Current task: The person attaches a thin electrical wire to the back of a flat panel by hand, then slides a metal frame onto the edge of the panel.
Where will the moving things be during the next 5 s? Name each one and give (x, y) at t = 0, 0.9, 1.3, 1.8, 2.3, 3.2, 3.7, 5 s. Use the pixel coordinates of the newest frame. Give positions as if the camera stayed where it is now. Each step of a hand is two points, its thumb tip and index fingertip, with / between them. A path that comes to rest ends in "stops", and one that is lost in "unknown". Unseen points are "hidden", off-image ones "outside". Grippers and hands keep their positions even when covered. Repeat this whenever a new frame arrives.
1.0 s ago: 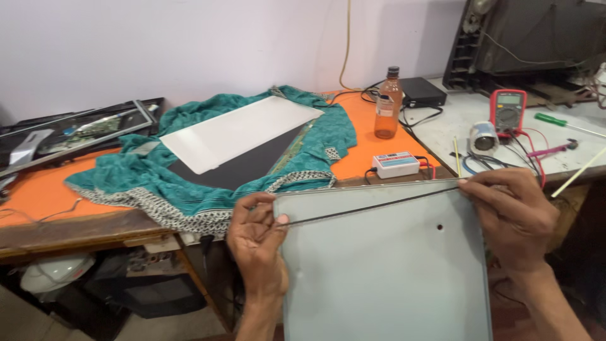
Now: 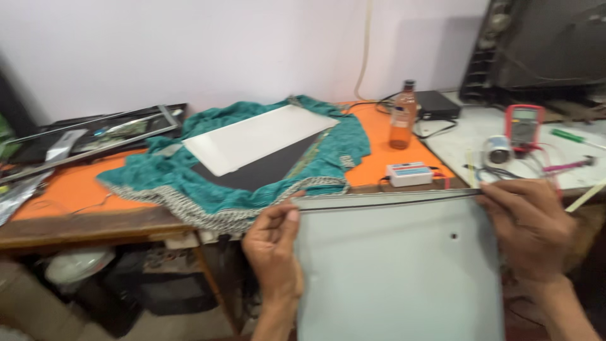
thin dark wire strip: (388, 204) (381, 202) (379, 202) (378, 201) (374, 202) (382, 200) stops
grey metal back panel: (398, 268) (386, 271) (384, 271) (384, 271) (386, 271) (393, 271) stops
right hand: (482, 196)/(488, 188) (483, 192)/(478, 181) (480, 193)/(478, 186) (484, 194)/(479, 183) (466, 200)/(468, 190) stops

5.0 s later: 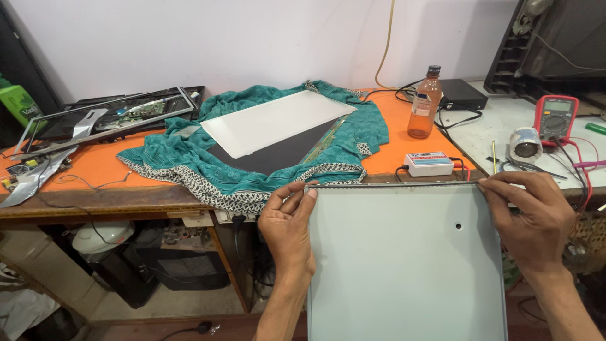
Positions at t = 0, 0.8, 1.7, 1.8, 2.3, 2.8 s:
right hand: (487, 187)/(487, 183) (482, 185)/(483, 179) (480, 185)/(492, 166) (481, 186)/(494, 164) (487, 188)/(491, 176) (494, 183)/(498, 173)

